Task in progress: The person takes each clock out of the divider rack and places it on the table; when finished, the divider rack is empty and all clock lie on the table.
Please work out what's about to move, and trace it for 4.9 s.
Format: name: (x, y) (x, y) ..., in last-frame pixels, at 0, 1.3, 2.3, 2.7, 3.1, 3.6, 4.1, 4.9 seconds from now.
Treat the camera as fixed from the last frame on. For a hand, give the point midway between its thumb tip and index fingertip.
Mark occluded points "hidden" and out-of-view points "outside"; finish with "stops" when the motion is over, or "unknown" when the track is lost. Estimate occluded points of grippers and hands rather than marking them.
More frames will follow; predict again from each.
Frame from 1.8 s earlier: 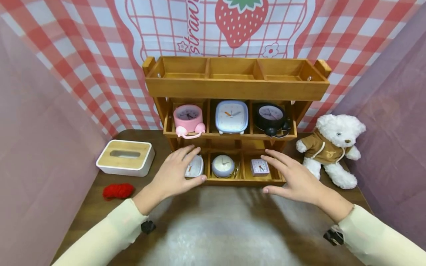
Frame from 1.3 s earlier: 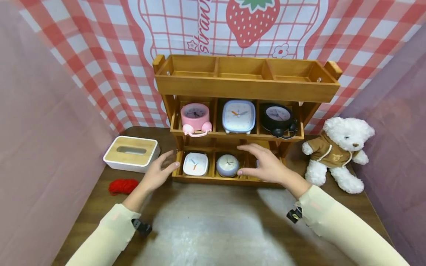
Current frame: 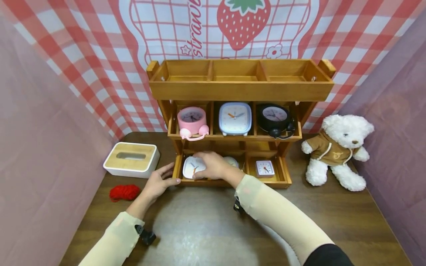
white rounded-square alarm clock: (194, 168) (192, 167) (195, 183) (191, 201) (189, 209) (186, 208) (181, 208) (181, 210)
right hand: (193, 166) (192, 165) (195, 181) (191, 200) (188, 208) (185, 207) (180, 209) (190, 199)

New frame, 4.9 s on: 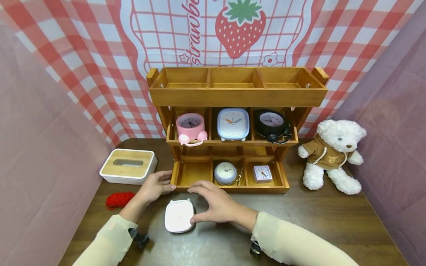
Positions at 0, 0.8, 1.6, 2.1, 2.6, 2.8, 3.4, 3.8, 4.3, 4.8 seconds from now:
round gray clock with gold stand: (225, 173) (225, 173) (225, 173) (225, 172) (225, 172) (225, 172) (221, 177) (214, 199) (213, 215) (214, 215)
right hand: (189, 205) (224, 167) (224, 171) (222, 171) (221, 171) (222, 170) (220, 175) (211, 197) (210, 214) (212, 215)

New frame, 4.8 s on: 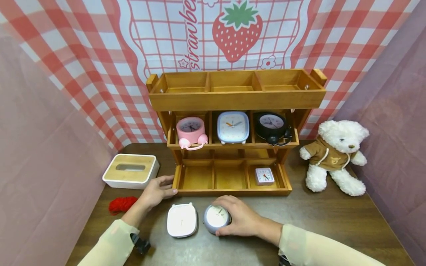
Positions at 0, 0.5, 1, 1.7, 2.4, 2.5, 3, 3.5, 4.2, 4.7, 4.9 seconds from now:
right hand: (214, 218) (213, 218) (218, 212) (252, 176) (265, 171) (264, 172) (260, 172) (255, 173) (256, 173) (260, 174) (261, 179)

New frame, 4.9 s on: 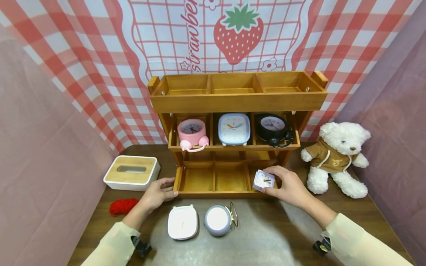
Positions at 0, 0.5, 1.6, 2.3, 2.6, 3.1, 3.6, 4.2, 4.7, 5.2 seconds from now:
small square lavender clock: (264, 181) (263, 205) (265, 221) (258, 228) stops
pink twin-bell alarm clock: (192, 132) (192, 132) (192, 132) (192, 132) (192, 132) (192, 132) (192, 133) (188, 138) (184, 140) (183, 141)
right hand: (262, 181) (261, 205) (259, 221) (251, 204) (223, 185) (193, 153) (187, 142) stops

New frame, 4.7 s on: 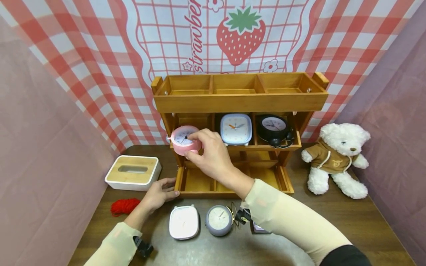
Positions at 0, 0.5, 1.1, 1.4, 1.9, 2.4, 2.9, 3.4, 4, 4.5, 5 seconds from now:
pink twin-bell alarm clock: (186, 140) (185, 141) (185, 142) (184, 145) (184, 157) (192, 195) (189, 247) (185, 261) (184, 263) (184, 261) (182, 260)
right hand: (187, 146) (188, 144) (186, 144) (187, 145) (189, 157) (197, 196) (194, 246) (188, 261) stops

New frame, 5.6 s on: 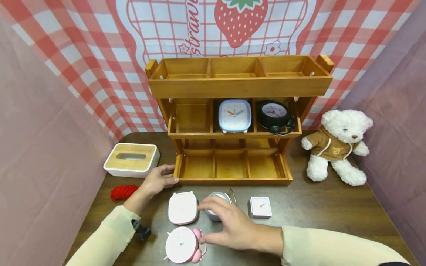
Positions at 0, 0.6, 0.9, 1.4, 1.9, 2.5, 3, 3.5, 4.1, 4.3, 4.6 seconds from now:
light blue rounded-square alarm clock: (235, 116) (235, 116) (235, 116) (230, 116) (230, 115) (230, 115) (229, 113) (232, 116) (229, 152) (227, 174) (226, 202)
right hand: (198, 223) (235, 152) (243, 138) (239, 130) (233, 122) (233, 117) (232, 115) (238, 117) (240, 154) (238, 176) (238, 205)

